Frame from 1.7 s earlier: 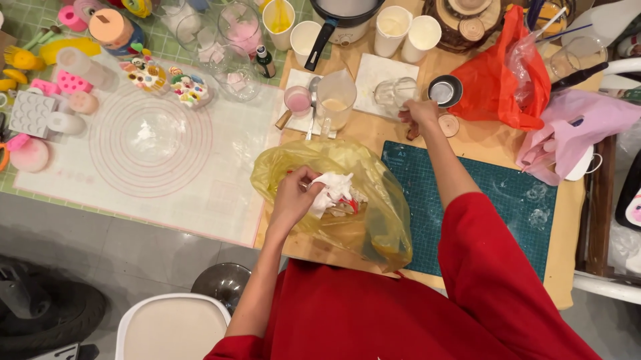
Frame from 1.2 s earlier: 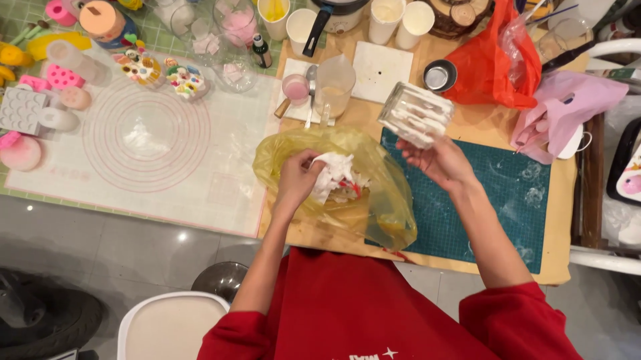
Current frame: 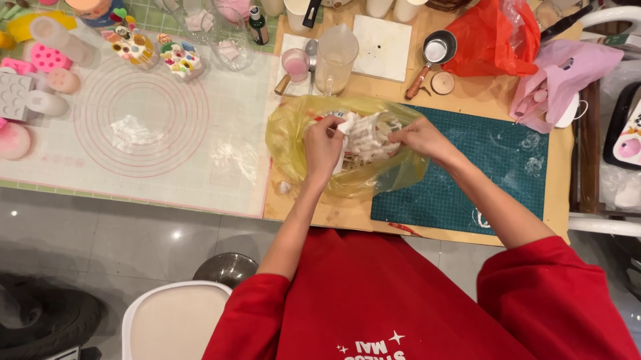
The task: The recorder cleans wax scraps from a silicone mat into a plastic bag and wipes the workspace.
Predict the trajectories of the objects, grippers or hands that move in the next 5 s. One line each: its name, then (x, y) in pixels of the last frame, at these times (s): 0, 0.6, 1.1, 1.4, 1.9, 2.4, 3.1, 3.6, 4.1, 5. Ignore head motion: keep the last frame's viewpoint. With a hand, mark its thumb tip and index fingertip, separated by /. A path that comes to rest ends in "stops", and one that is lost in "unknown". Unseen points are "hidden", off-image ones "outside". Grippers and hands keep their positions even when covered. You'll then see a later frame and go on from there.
crumpled white tissue: (345, 132) (352, 141) (349, 141) (346, 138) (333, 138) (353, 129) (345, 135) stops
left hand: (342, 129)/(344, 124) (353, 148)/(349, 122) (350, 148)/(347, 126) (349, 145)/(346, 128) (337, 140)/(337, 132) (359, 142)/(352, 130) (351, 142)/(348, 127) (346, 145)/(345, 136) (347, 143)/(344, 136) (344, 146)/(341, 141)
right hand: (392, 140)/(392, 146) (388, 138)/(389, 146) (387, 139)/(385, 146) (387, 136)/(382, 145) (386, 140)/(382, 149) (382, 140)/(381, 149) (372, 146)/(374, 153) stops

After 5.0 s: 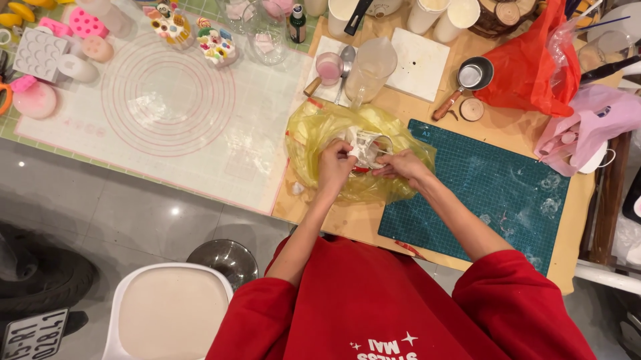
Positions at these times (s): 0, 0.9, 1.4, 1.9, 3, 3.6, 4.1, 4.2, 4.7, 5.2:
ribbed clear glass jar: (372, 149) (368, 148) (376, 155) (374, 154) (368, 150) (373, 156) (374, 154) (372, 158) (378, 161) (378, 161)
crumpled white tissue: (354, 144) (347, 144) (359, 145) (356, 143) (345, 154) (357, 153) (357, 152) (351, 160) (365, 152) (365, 157)
left hand: (353, 155)/(350, 150) (345, 149)/(344, 143) (362, 159)/(365, 151) (358, 154)/(358, 150) (348, 148)/(347, 144) (353, 152)/(352, 150) (355, 156)/(356, 153) (354, 154)/(355, 151) (362, 169)/(367, 150) (364, 172)/(365, 152)
right hand: (378, 157)/(377, 166) (379, 158)/(378, 168) (381, 161)/(380, 171) (379, 161)/(378, 169) (379, 159)/(379, 166) (380, 160)/(380, 168) (380, 160)/(380, 167) (382, 161)/(382, 168) (384, 156)/(395, 162) (382, 155)/(393, 160)

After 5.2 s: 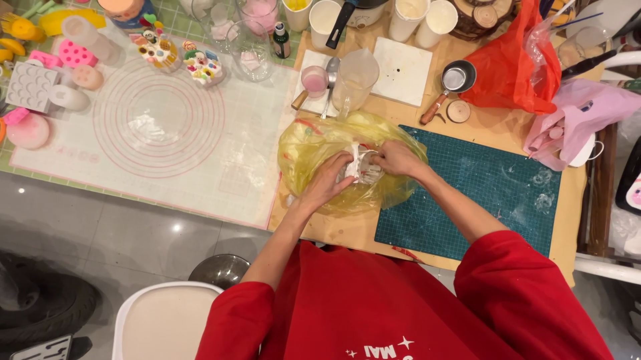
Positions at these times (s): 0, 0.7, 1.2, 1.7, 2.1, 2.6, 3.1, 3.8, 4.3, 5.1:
ribbed clear glass jar: (368, 166) (363, 174) (366, 173) (369, 175) (367, 171) (365, 173) (367, 173) (366, 180) stops
crumpled white tissue: (354, 163) (337, 179) (350, 172) (354, 178) (351, 175) (348, 179) (348, 179) (349, 184) (347, 189) (347, 192)
left hand: (354, 178)/(353, 158) (339, 162)/(337, 157) (352, 181)/(349, 159) (359, 184)/(351, 163) (359, 190)/(353, 160) (355, 189)/(350, 166) (345, 165)/(352, 163) (351, 182)/(349, 176) stops
right hand: (372, 159)/(383, 163) (373, 168)/(377, 175) (371, 168)/(372, 172) (375, 172)/(376, 178) (376, 172)/(373, 176) (372, 172)/(371, 177) (372, 172)/(370, 177) (370, 174)/(368, 178) (372, 175)/(375, 180) (368, 174)/(377, 181)

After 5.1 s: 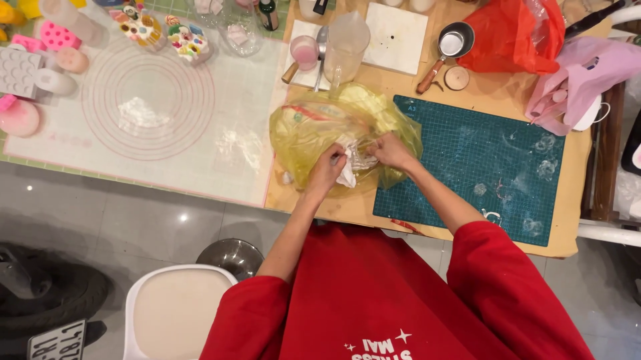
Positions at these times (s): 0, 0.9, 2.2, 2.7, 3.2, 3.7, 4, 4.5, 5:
ribbed clear glass jar: (363, 155) (361, 157) (373, 159) (370, 163) (372, 161) (368, 161) (367, 165) (368, 162) (367, 169)
crumpled white tissue: (347, 167) (341, 174) (360, 159) (360, 159) (363, 158) (347, 167) (363, 149) (352, 165) (348, 167)
left hand: (346, 157)/(343, 153) (341, 158)/(340, 157) (363, 166)/(363, 147) (364, 170)/(362, 151) (363, 169)/(361, 158) (345, 158)/(346, 155) (361, 158)/(360, 155) (354, 159)/(352, 158) (348, 162)/(347, 158)
right hand: (368, 148)/(377, 155) (370, 151)/(376, 152) (375, 149)/(372, 149) (378, 152)/(374, 152) (381, 154)/(375, 153) (374, 153)/(370, 151) (375, 153)/(372, 151) (373, 151)/(371, 152) (372, 157)/(369, 156)

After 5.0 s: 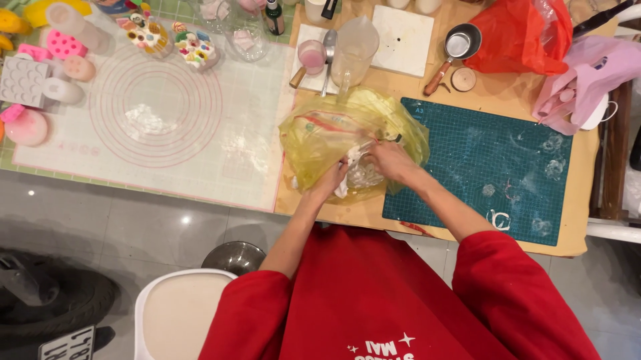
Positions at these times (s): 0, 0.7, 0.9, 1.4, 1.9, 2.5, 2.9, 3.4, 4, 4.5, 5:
crumpled white tissue: (347, 169) (345, 165) (343, 166) (334, 169) (366, 153) (366, 155) (350, 161) (357, 158) (358, 156) (344, 168) (352, 164)
left hand: (346, 163)/(345, 160) (347, 166)/(346, 162) (344, 167)/(344, 163) (333, 155)/(336, 152) (368, 170)/(368, 160) (364, 159)/(362, 154) (349, 155)/(351, 149) (370, 178)/(361, 156) (367, 172)/(355, 159) (338, 156)/(336, 156) (352, 163)/(356, 156)
right hand: (369, 159)/(367, 157) (369, 154)/(369, 155) (369, 155)/(366, 154) (376, 159)/(364, 150) (381, 157)/(384, 156) (377, 155)/(380, 157) (374, 156)/(380, 157) (378, 155)/(382, 158) (374, 155)/(379, 157) (372, 157)/(376, 155) (362, 169)/(362, 167)

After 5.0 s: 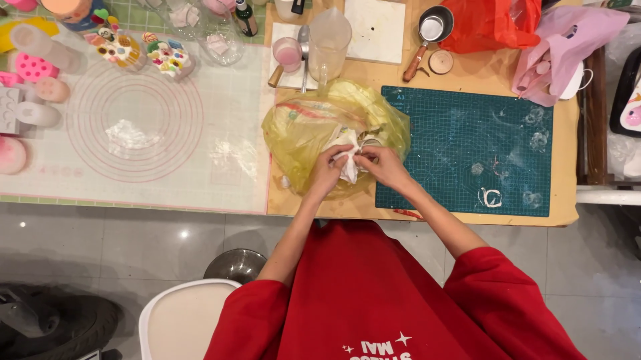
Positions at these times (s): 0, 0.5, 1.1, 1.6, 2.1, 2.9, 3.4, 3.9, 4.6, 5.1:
ribbed clear glass jar: (365, 155) (361, 159) (357, 160) (350, 156) (346, 154) (353, 158) (354, 157) (350, 156) (351, 157) (353, 160)
crumpled white tissue: (347, 155) (349, 150) (348, 144) (330, 152) (324, 151) (342, 147) (337, 147) (328, 148) (334, 152) (332, 157)
left hand: (346, 154)/(349, 146) (347, 148)/(348, 142) (347, 148)/(346, 142) (327, 139)/(327, 137) (325, 139)/(321, 134) (350, 158)/(348, 155) (349, 158)/(346, 155) (334, 154)/(333, 151) (333, 156)/(331, 155) (331, 161)/(329, 159)
right hand: (356, 158)/(356, 156) (356, 173)/(360, 162) (368, 157)/(372, 149) (364, 149)/(365, 147) (353, 155)/(354, 153) (361, 156)/(355, 153) stops

